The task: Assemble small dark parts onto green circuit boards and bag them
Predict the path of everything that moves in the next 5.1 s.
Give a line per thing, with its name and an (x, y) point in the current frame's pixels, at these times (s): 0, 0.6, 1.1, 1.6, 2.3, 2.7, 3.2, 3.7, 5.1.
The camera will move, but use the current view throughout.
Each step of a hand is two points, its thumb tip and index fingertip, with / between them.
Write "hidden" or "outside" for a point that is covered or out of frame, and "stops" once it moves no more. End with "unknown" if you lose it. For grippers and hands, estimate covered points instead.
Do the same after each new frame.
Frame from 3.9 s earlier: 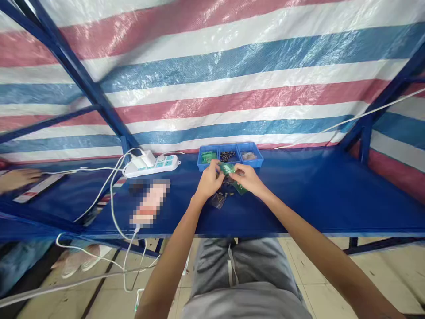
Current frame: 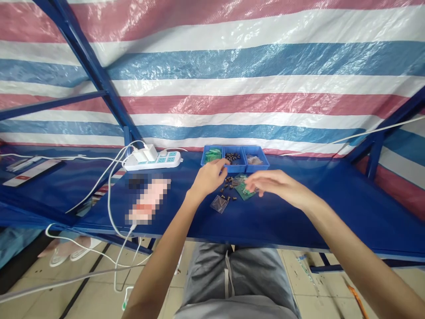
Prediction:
left hand: (224, 170)/(228, 166) (227, 164)/(229, 160) (228, 166)/(231, 164) (232, 169)/(234, 167) (239, 173)/(236, 173) (237, 169)/(237, 171) (234, 171)/(238, 168) (236, 173)/(236, 172) (235, 171)/(237, 168)
right hand: (257, 182)/(250, 180) (230, 185)/(230, 187) (231, 184)/(231, 188) (239, 171)/(235, 172) (242, 170)/(237, 171) (240, 172)/(236, 171) (238, 171)/(236, 173) stops

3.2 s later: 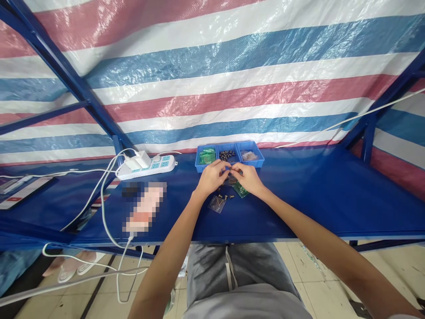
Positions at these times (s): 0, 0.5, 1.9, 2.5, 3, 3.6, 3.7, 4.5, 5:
small dark component: (230, 168) (230, 169) (229, 169) (231, 169) (229, 166) (239, 161) hidden hidden hidden
left hand: (228, 171)/(231, 168) (230, 173)/(230, 172) (229, 172)/(230, 168) (232, 170)/(231, 173) (227, 168)/(228, 168) (221, 168)/(225, 167) (222, 170)/(225, 169) (224, 180)/(224, 179) (224, 180)/(222, 180)
right hand: (232, 171)/(230, 173) (232, 169)/(233, 174) (230, 171)/(230, 174) (234, 170)/(230, 170) (231, 171)/(232, 174) (241, 160)/(239, 161) (241, 166)/(239, 169) (233, 181)/(229, 186) (233, 180)/(230, 185)

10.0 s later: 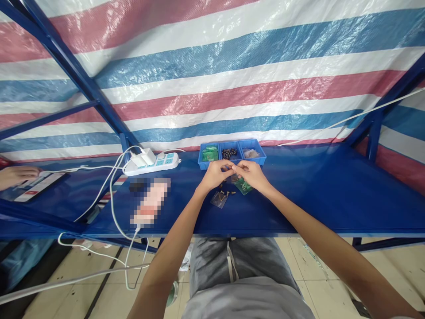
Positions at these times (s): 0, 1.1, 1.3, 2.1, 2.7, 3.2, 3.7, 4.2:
small dark component: (233, 167) (235, 165) (236, 164) (234, 154) hidden hidden hidden hidden
left hand: (236, 170)/(236, 169) (234, 168)/(236, 164) (236, 168)/(236, 163) (229, 167)/(230, 162) (225, 177)/(227, 177) (228, 169)/(230, 172) (232, 164)/(231, 166) (229, 163)/(234, 164)
right hand: (233, 166)/(237, 173) (235, 166)/(234, 169) (235, 166)/(235, 169) (235, 154)/(235, 158) (232, 173)/(231, 175) (232, 172)/(231, 175) (230, 167)/(230, 168) (230, 166)/(231, 168)

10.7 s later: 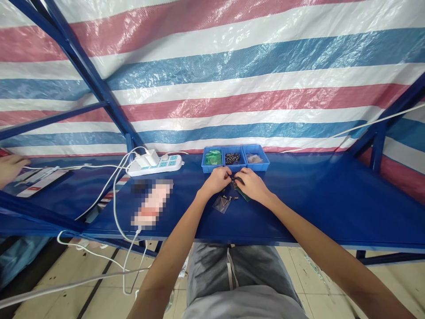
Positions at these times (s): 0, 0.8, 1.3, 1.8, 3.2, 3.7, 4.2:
left hand: (228, 179)/(232, 177) (233, 172)/(236, 171) (234, 172)/(237, 170) (238, 172)/(237, 171) (236, 171)/(237, 172) (237, 171)/(239, 172) (236, 171)/(240, 170)
right hand: (237, 180)/(235, 180) (235, 177)/(236, 178) (236, 173)/(236, 177) (237, 171)/(237, 172) (237, 174)/(238, 180) (238, 175)/(237, 176) (239, 171)/(238, 176)

